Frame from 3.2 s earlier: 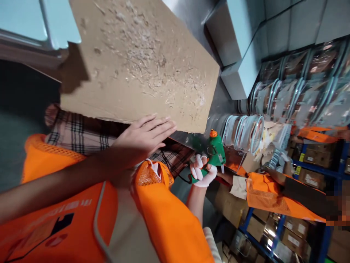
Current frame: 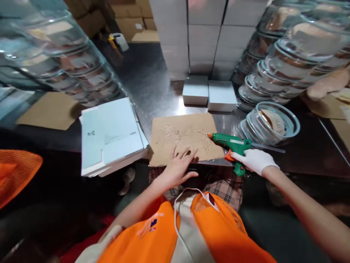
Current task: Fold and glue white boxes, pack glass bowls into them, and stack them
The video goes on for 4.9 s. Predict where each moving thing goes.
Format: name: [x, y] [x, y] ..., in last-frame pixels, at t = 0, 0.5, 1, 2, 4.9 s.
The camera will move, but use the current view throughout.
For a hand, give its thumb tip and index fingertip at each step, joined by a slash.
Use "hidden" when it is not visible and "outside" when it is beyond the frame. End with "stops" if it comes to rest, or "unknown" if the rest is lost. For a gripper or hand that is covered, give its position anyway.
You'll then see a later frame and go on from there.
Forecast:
green hot glue gun: [235, 146] [232, 147] [227, 149] stops
white folding box: [111, 131] [111, 131] [112, 130] [150, 164] [145, 157]
left hand: [198, 171]/[197, 148] [138, 154]/[148, 160] [96, 136]/[77, 131] [104, 205]/[100, 196] [142, 178]/[141, 179]

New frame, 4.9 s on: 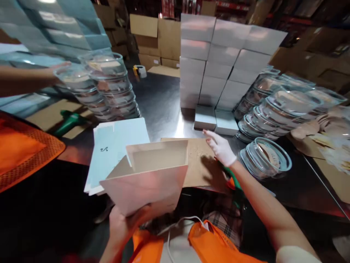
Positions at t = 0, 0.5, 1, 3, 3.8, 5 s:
green hot glue gun: [232, 178] [232, 178] [232, 178] [232, 193] [234, 177] [234, 177]
white folding box: [150, 179] [183, 203] [201, 213] [188, 191] [194, 192] [175, 179]
right hand: [202, 141]/[201, 132] [196, 232]/[207, 185] [219, 210]/[230, 188] [219, 199]/[220, 199] [210, 180]/[209, 172] [214, 218]/[210, 215]

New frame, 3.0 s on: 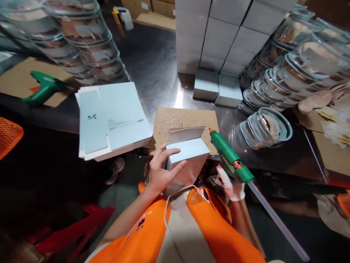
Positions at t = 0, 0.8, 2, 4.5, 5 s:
green hot glue gun: [231, 159] [237, 141] stops
white folding box: [187, 156] [193, 157] [173, 144] [199, 149] [186, 143]
glass bowl with lid: [269, 127] [269, 127] [269, 127] hidden [181, 149]
left hand: [183, 159]/[178, 152] [184, 167]/[179, 156] [122, 159]/[127, 142] [194, 170]/[181, 140] [171, 168]/[158, 143]
right hand: [217, 164]/[218, 165] [211, 146]/[209, 140] [212, 178]/[208, 176] unknown

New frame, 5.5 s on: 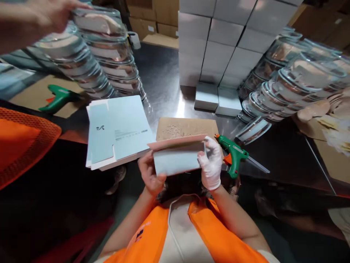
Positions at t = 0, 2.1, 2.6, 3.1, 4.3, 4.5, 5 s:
green hot glue gun: [234, 151] [207, 173] [234, 148] [232, 150] stops
white folding box: [178, 157] [188, 163] [186, 167] [194, 169] [187, 153] [179, 119] [184, 92]
left hand: [162, 173]/[153, 152] [190, 170]/[185, 162] [179, 169]/[172, 160] [185, 172]/[180, 162] [151, 136]/[153, 129] [148, 157]/[118, 138] [99, 137]/[86, 136]
right hand: [197, 151]/[198, 143] [204, 180]/[208, 183] [226, 156]/[221, 159] [213, 153]/[212, 147] [196, 175]/[194, 173] [185, 139]/[180, 128] [181, 108]/[182, 96]

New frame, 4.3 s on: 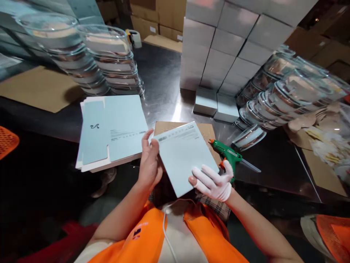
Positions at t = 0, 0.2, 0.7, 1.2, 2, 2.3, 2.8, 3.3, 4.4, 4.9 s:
green hot glue gun: [228, 154] [228, 154] [228, 154] [228, 154] [228, 154] [228, 154] [228, 154] [228, 154] [244, 170] [205, 181]
white folding box: [186, 157] [178, 122] [183, 94] [190, 101] stops
white folding box: [114, 129] [114, 129] [114, 129] [125, 113] [158, 196] [168, 194] [186, 175] [196, 185] [190, 166] [192, 165]
left hand: [151, 138]/[152, 131] [149, 161]/[117, 139] [94, 136]/[79, 135] [94, 169]/[79, 142] [127, 198]/[139, 193] [157, 194]/[162, 175] unknown
right hand: [194, 180]/[192, 178] [184, 142]/[180, 131] [181, 111]/[183, 99] [208, 167]/[217, 155] [191, 202]/[184, 190] [186, 215]/[173, 209] [208, 202]/[215, 165] [214, 179]/[215, 169] [224, 181]/[222, 187] [197, 186]/[199, 182]

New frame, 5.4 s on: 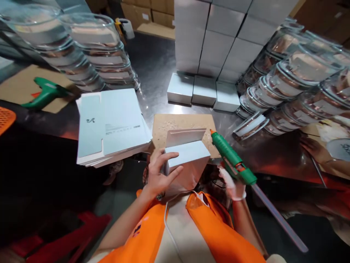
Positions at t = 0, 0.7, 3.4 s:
green hot glue gun: [214, 155] [229, 138] [229, 138]
white folding box: [186, 157] [191, 159] [185, 147]
glass bowl with lid: [250, 126] [250, 126] [272, 114]
left hand: [180, 165]/[176, 156] [180, 169]/[177, 157] [183, 179]/[187, 133]

